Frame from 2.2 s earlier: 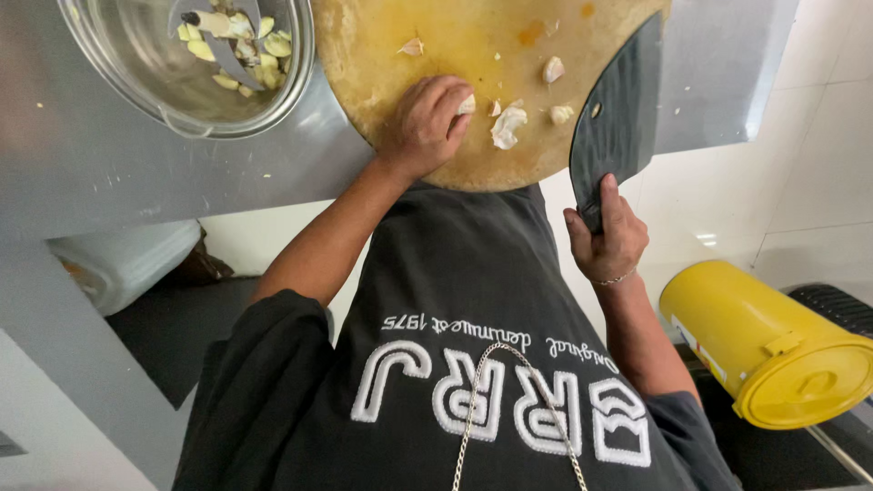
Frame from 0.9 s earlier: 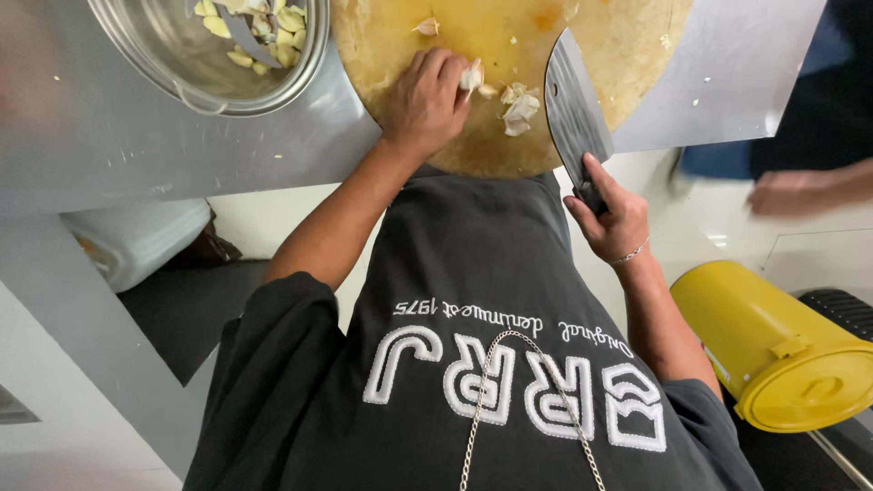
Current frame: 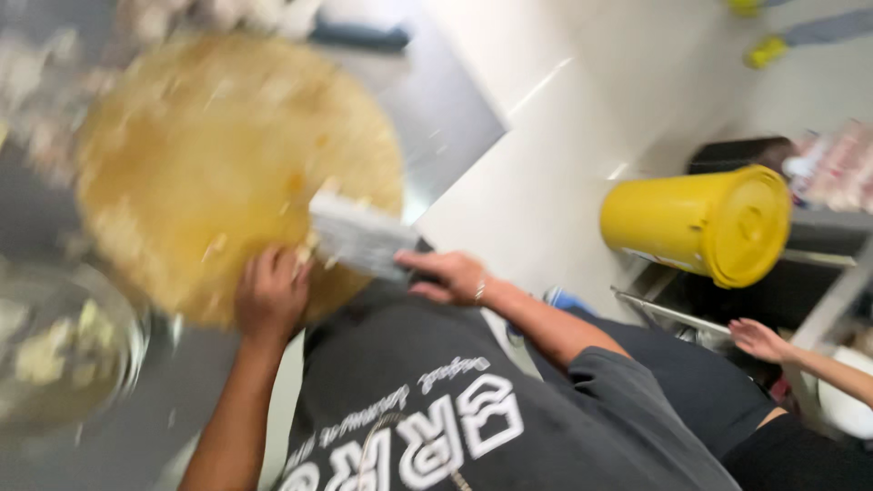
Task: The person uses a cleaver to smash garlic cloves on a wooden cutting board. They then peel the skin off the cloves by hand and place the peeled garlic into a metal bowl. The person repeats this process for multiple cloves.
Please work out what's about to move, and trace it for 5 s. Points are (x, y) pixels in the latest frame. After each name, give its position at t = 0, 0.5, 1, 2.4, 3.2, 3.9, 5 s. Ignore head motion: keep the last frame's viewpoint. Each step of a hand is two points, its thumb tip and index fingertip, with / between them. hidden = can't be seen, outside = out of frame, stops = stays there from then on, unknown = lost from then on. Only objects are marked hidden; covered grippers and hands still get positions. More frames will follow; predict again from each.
cleaver with black handle: (366, 239) (357, 293) (360, 258) (364, 223) (380, 227) stops
plump tan garlic clove: hidden hidden (299, 277) hidden (302, 258) (308, 272) (290, 271)
left hand: (307, 265)/(293, 255) (269, 282)/(266, 279) (291, 284)/(287, 277) (313, 261)/(294, 248) (319, 250)/(308, 235) (324, 263)/(312, 250) (310, 265)/(302, 249)
right hand: (416, 290)/(400, 259) (398, 303)/(374, 293) (392, 272)/(370, 263) (411, 263)/(390, 240) (430, 257)/(408, 234) (428, 263)/(407, 234) (431, 266)/(409, 237)

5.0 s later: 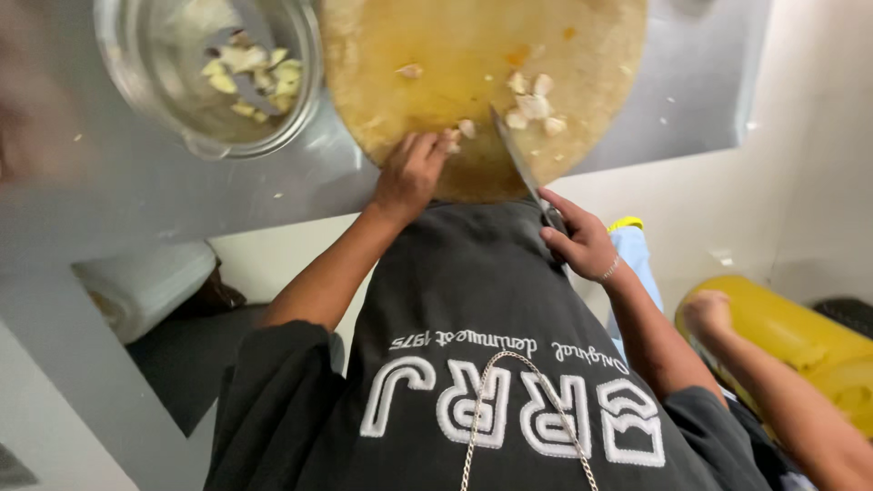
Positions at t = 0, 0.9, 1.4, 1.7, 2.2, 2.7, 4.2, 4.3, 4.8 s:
cleaver with black handle: (521, 164) (526, 156) (530, 149) (530, 152) (531, 152) (532, 151) (542, 156) (551, 159) (560, 138)
plump tan garlic clove: (449, 138) (449, 114) (449, 114) (449, 114) (449, 114) (449, 114) (449, 114) (451, 116) (457, 127)
left hand: (446, 148)/(453, 127) (447, 142)/(443, 142) (433, 139)/(432, 138) (441, 138)/(428, 140) (429, 137)/(431, 131) (435, 134)/(429, 139) unknown
right hand: (546, 233)/(543, 192) (544, 231)/(548, 186) (552, 231)/(555, 187) (550, 231)/(554, 186) (551, 229)/(553, 186) (553, 228)/(556, 185) (565, 221)/(561, 183) (571, 223)/(565, 186) (586, 194)/(572, 172)

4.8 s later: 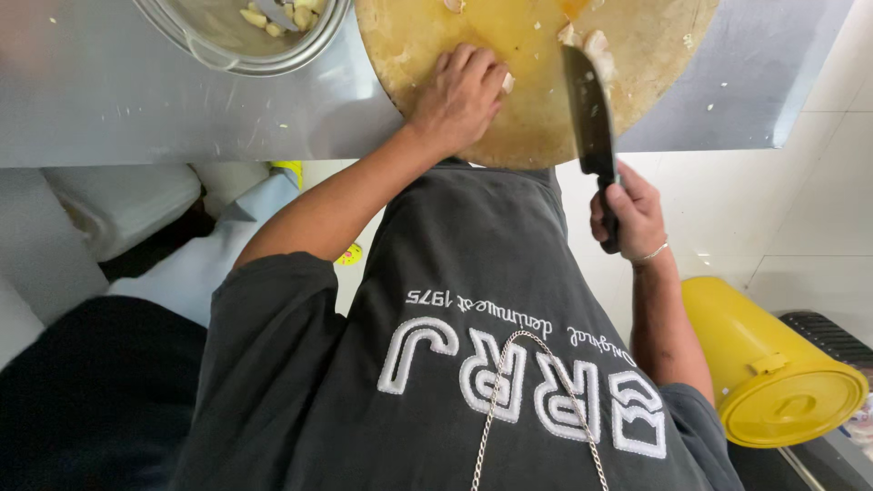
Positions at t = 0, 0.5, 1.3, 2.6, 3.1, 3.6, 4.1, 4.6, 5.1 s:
cleaver with black handle: (592, 123) (599, 122) (581, 124) (622, 117) (586, 120) (596, 116) (590, 121) (534, 115) (557, 116)
small pale garlic clove: (506, 82) (546, 105) hidden hidden hidden hidden hidden hidden hidden
thin garlic clove: (449, 78) (449, 78) (449, 78) (449, 78) (449, 78) (463, 80) (476, 82) (456, 103) (483, 104)
left hand: (500, 100)/(504, 72) (507, 114)/(508, 83) (480, 91)/(484, 77) (511, 96)/(516, 71) (457, 122)/(459, 111) (494, 102)/(501, 84) (470, 85)/(473, 75) (453, 107)/(450, 99) (463, 90)/(466, 76)
right hand: (610, 186)/(596, 162) (566, 200)/(591, 164) (567, 205)/(584, 171) (600, 208)/(629, 165) (587, 203)/(588, 161) (584, 205)/(600, 162) (601, 205)/(592, 171) (538, 197)/(542, 159) (559, 204)/(570, 163)

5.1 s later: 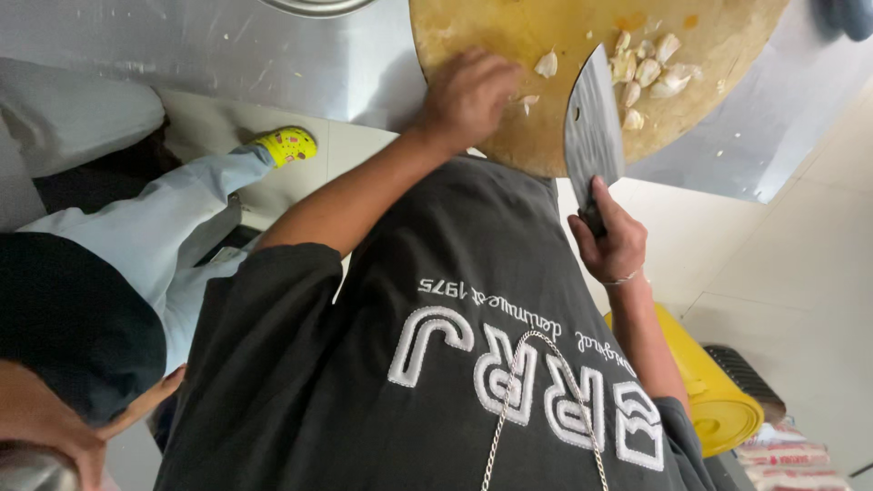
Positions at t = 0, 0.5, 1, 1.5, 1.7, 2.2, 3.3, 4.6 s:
cleaver with black handle: (593, 130) (617, 142) (642, 134) (561, 126) (607, 126) (591, 109) outside outside
large white garlic clove: (672, 80) (672, 80) (672, 80) (672, 80) (672, 80) (672, 80) (644, 89) (583, 68)
left hand: (510, 82)/(518, 69) (496, 9)/outside (532, 95)/(540, 89) (503, 73)/(507, 50) (507, 80)/(512, 58) (589, 98)/(591, 64) (618, 98)/(619, 88) (573, 96)/(576, 63)
right hand: (574, 216)/(597, 178) (608, 220)/(611, 178) (611, 202)/(614, 164) (545, 209)/(554, 173) (593, 211)/(613, 166) (631, 179)/(609, 154) (649, 112)/(657, 94) (610, 53)/(605, 59)

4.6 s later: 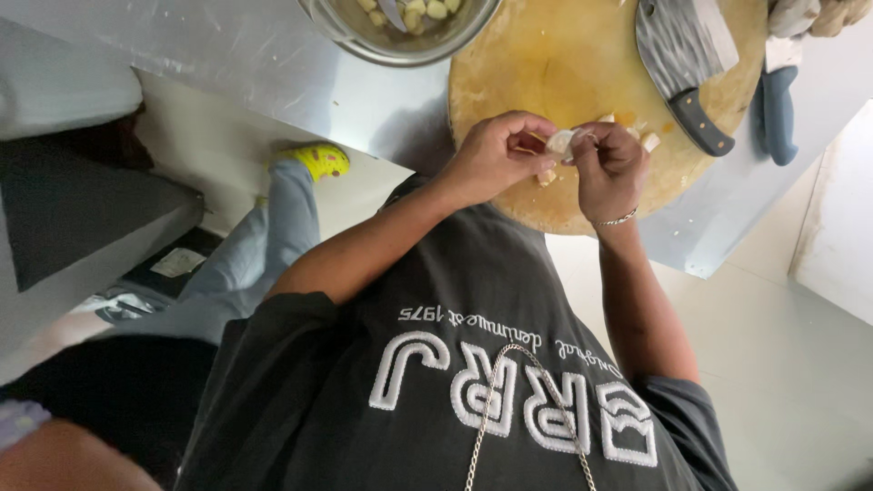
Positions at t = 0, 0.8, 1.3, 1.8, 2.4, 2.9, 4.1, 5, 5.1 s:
large white garlic clove: (562, 142) (549, 132) (550, 140) (528, 108) (538, 121) (549, 142) (545, 148) (550, 138) (550, 136)
left hand: (551, 162)/(555, 135) (541, 142)/(548, 112) (539, 153)/(552, 121) (521, 112)/(532, 105) (536, 133)/(543, 107) (542, 149)/(555, 138) (544, 161)/(553, 138) (541, 153)/(554, 128) (540, 151)/(548, 127)
right hand: (583, 133)/(578, 136) (563, 147)/(563, 147) (577, 147)/(574, 145) (593, 91)/(619, 53) (554, 115)/(551, 112) (562, 135)/(559, 142) (561, 154)/(562, 148) (558, 152)/(566, 133) (555, 151)/(566, 133)

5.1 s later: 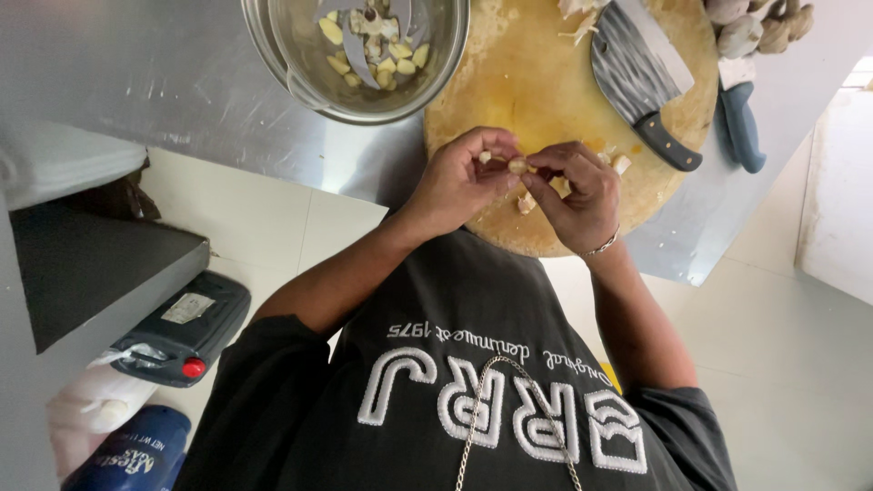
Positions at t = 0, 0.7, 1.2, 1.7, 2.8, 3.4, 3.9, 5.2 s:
large white garlic clove: (517, 165) (525, 161) (527, 157) (527, 162) (528, 171) (528, 167) (534, 177) (516, 170)
left hand: (514, 179)/(519, 157) (524, 172)/(525, 154) (524, 164)/(531, 154) (526, 163)/(533, 156) (526, 170)/(531, 167) (520, 171)/(528, 160) (528, 182)/(534, 171) (524, 193)/(522, 133)
right hand: (527, 178)/(533, 161) (532, 164)/(538, 155) (532, 163)/(535, 153) (532, 170)/(535, 157) (546, 169)/(546, 171) (536, 174)/(537, 171) (541, 176)/(547, 175) (534, 177)/(531, 155)

